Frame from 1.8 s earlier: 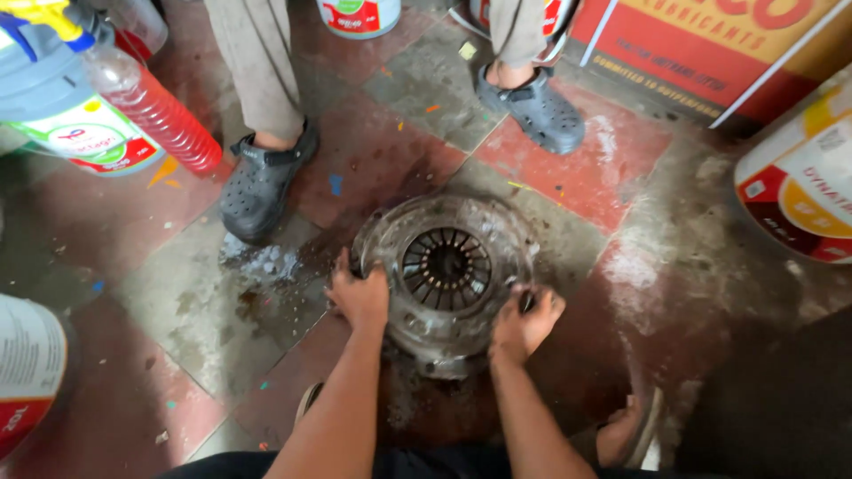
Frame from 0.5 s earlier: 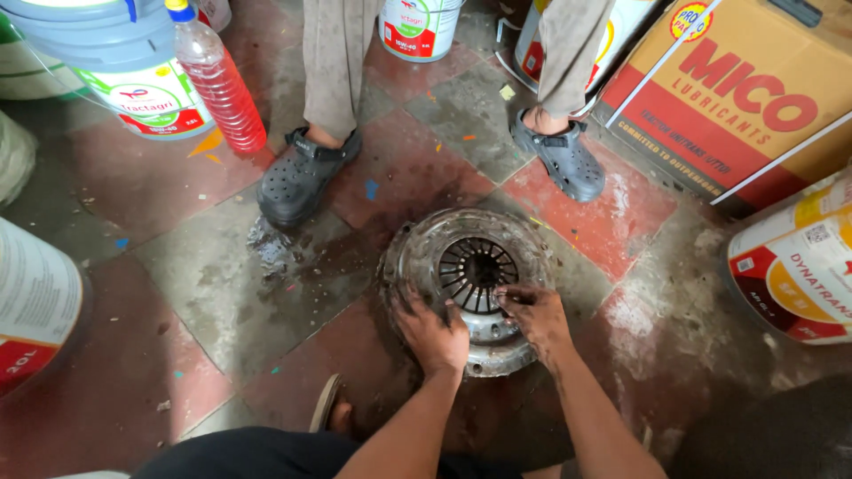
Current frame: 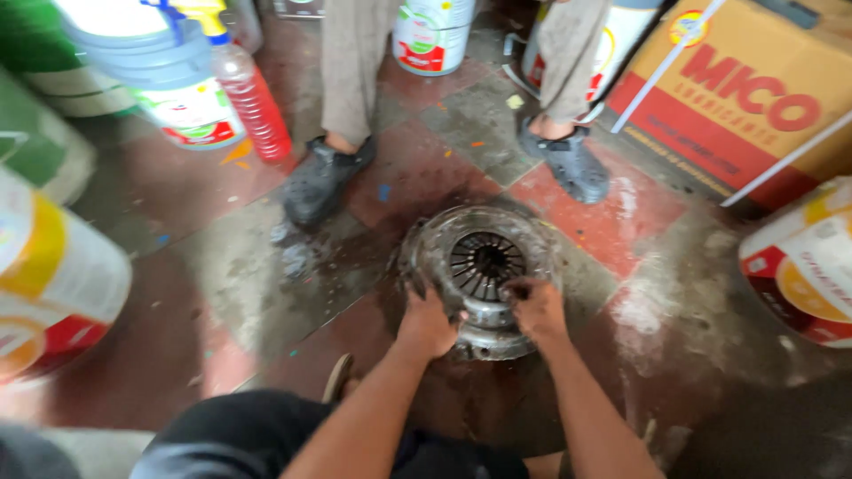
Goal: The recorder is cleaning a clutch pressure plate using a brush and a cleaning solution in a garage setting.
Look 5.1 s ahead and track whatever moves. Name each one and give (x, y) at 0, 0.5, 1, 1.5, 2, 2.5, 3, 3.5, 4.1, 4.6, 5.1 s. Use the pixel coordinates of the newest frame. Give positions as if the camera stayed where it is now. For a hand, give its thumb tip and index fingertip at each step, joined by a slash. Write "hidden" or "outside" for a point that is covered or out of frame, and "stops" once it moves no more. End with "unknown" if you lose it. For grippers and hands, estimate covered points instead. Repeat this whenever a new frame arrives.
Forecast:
small dark scrubbing brush: (516, 290) (522, 289) (498, 280) (498, 292) (496, 287) (491, 292) (492, 289) (489, 298) (489, 297) (501, 294) (515, 275)
left hand: (467, 314)/(415, 271) (440, 342)/(415, 275) (439, 329)/(420, 280) (456, 341)/(417, 270) (453, 350)/(413, 274) (451, 347)/(415, 283) (422, 311)/(416, 295) (424, 313)/(422, 297) stops
right hand: (508, 293)/(506, 288) (515, 295)/(509, 285) (499, 294)/(496, 287) (502, 298)/(498, 286) (500, 301)/(495, 287) (498, 308)/(491, 291) (498, 304)/(492, 291) (500, 303)/(494, 290) (501, 302)/(500, 286) (504, 302)/(501, 291) (507, 276)/(510, 273)

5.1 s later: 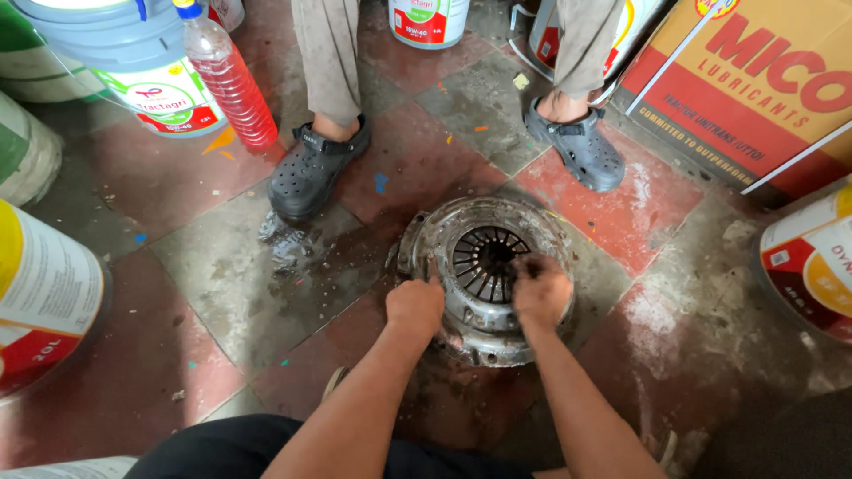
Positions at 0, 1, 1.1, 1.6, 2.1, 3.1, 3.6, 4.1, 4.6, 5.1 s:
small dark scrubbing brush: (527, 267) (523, 277) (527, 284) (528, 275) (528, 281) (549, 293) (548, 291) (508, 296) (505, 292) (521, 294)
left hand: (430, 308)/(429, 291) (432, 312)/(429, 287) (436, 323)/(427, 285) (431, 305)/(429, 287) (435, 323)/(428, 286) (507, 328)/(490, 301) (490, 312)/(494, 272) (494, 250)/(498, 289) (489, 242)/(497, 281) (489, 250)/(463, 269)
right hand: (519, 269)/(522, 266) (511, 269)/(515, 273) (509, 270)/(514, 274) (514, 265)/(519, 271) (510, 272)/(515, 273) (539, 278)/(548, 283) (538, 277)/(545, 282) (513, 303)/(492, 279) (516, 302)/(495, 282) (516, 293)/(515, 279)

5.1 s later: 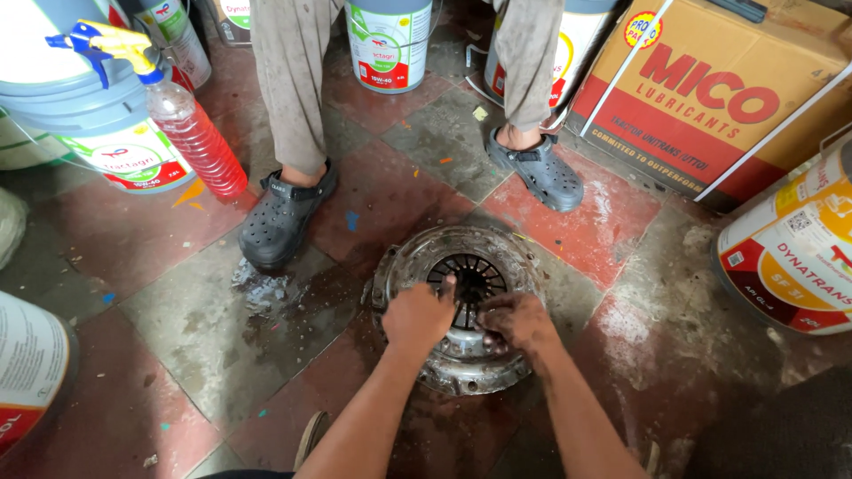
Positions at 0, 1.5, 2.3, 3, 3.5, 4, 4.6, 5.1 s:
small dark scrubbing brush: (490, 319) (475, 307) (474, 307) (495, 320) (486, 324) (482, 327) (466, 322) (550, 367)
left hand: (452, 279)/(431, 300) (440, 328)/(426, 316) (438, 328)/(428, 320) (445, 333)/(430, 321) (447, 338)/(430, 324) (444, 334)/(431, 322) (439, 331)/(431, 320) (458, 324)/(458, 308)
right hand: (484, 318)/(483, 305) (474, 327)/(468, 311) (477, 328)/(471, 311) (501, 328)/(494, 316) (479, 328)/(476, 320) (479, 330)/(481, 318) (477, 339)/(469, 317) (542, 356)/(541, 364)

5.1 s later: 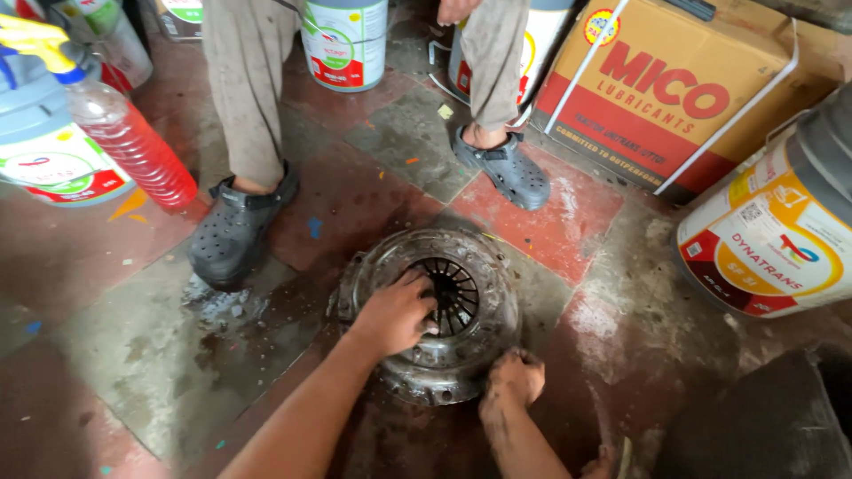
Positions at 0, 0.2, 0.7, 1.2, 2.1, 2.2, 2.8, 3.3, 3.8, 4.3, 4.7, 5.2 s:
round metal clutch pressure plate: (433, 306) (432, 304) (432, 301) (445, 311) (439, 315) (438, 317) (438, 315) (439, 314) (441, 314) (443, 319) (452, 311) (451, 315)
small dark scrubbing brush: (523, 359) (520, 357) (513, 351) (528, 322) (479, 326) (491, 328) (474, 341) (469, 326) (465, 337) (465, 324) (458, 323) (473, 327)
left hand: (430, 326)/(429, 309) (426, 321)/(432, 311) (435, 332)/(436, 314) (452, 333)/(459, 299) (416, 341)/(395, 304) (416, 341)/(396, 304) (416, 342)/(396, 304) (415, 338)/(397, 302) (416, 338)/(396, 300) (429, 353)/(393, 312) (447, 411)/(373, 320) (436, 408)/(371, 312)
right hand: (515, 349)/(514, 358) (510, 358)/(509, 364) (532, 319)/(528, 319) (524, 318)/(526, 317) (466, 322)/(471, 317) (468, 323)/(475, 320) (466, 338)/(466, 331) (468, 327)/(464, 323) (455, 335)/(453, 331) (461, 323)/(462, 319) (457, 326)/(455, 319) (465, 326)/(462, 324)

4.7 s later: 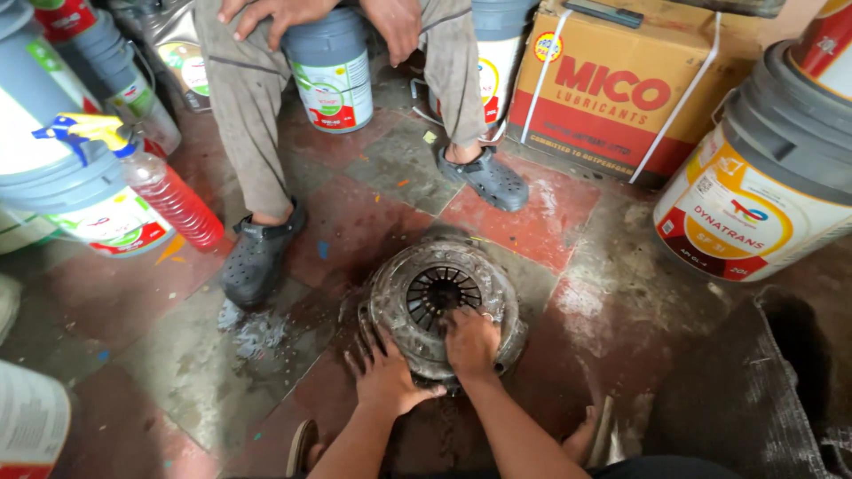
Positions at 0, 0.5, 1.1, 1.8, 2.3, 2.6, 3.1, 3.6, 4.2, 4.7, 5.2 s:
small dark scrubbing brush: (450, 319) (464, 321) (454, 321) (463, 323) (462, 331) (466, 323) (480, 323) (480, 324) (454, 328) (460, 321) (450, 321)
left hand: (445, 395)/(375, 322) (435, 394)/(372, 315) (426, 387)/(370, 315) (401, 374)/(372, 314) (426, 381)/(377, 315) (415, 372)/(374, 312) (438, 392)/(374, 313) (434, 387)/(377, 314) (432, 391)/(381, 309) stops
right hand: (449, 322)/(448, 316) (456, 321)/(453, 320) (458, 325)/(454, 317) (464, 326)/(460, 321) (464, 327)/(459, 324) (460, 320)/(463, 314) (468, 319)/(474, 315) (469, 325)/(471, 322) (456, 328)/(451, 321) (462, 321)/(460, 316) (454, 326)/(451, 318)

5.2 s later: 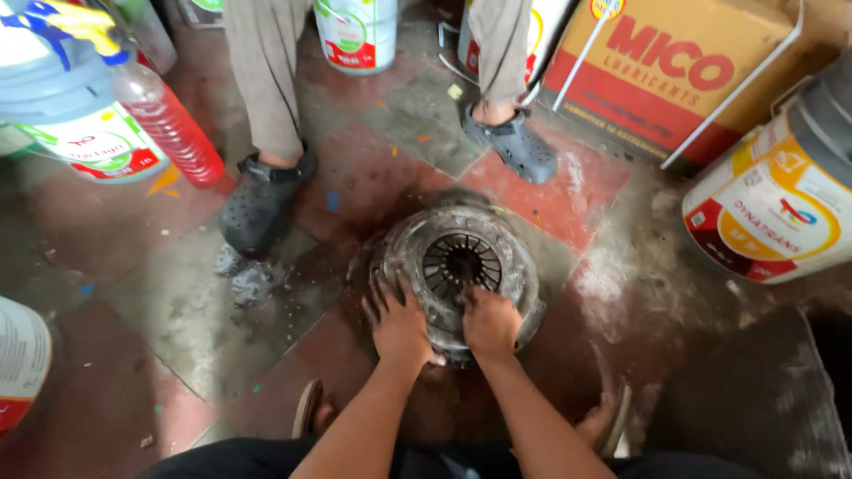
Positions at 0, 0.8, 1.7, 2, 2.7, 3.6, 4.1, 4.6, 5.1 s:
small dark scrubbing brush: (469, 297) (479, 302) (493, 299) (490, 294) (475, 297) (474, 299) (536, 323) (549, 292) (487, 292)
left hand: (442, 365)/(397, 273) (444, 374)/(397, 281) (447, 373)/(398, 282) (447, 371)/(399, 280) (449, 373)/(398, 281) (444, 373)/(400, 282) (410, 251)/(391, 251) (396, 266)/(380, 275) (393, 282)/(379, 285)
right hand: (472, 302)/(470, 293) (483, 302)/(479, 293) (486, 298)/(484, 295) (481, 302)/(479, 299) (478, 302)/(476, 296) (474, 299)/(474, 294) (524, 310)/(528, 314) (535, 282)/(534, 280) (472, 292)/(475, 288)

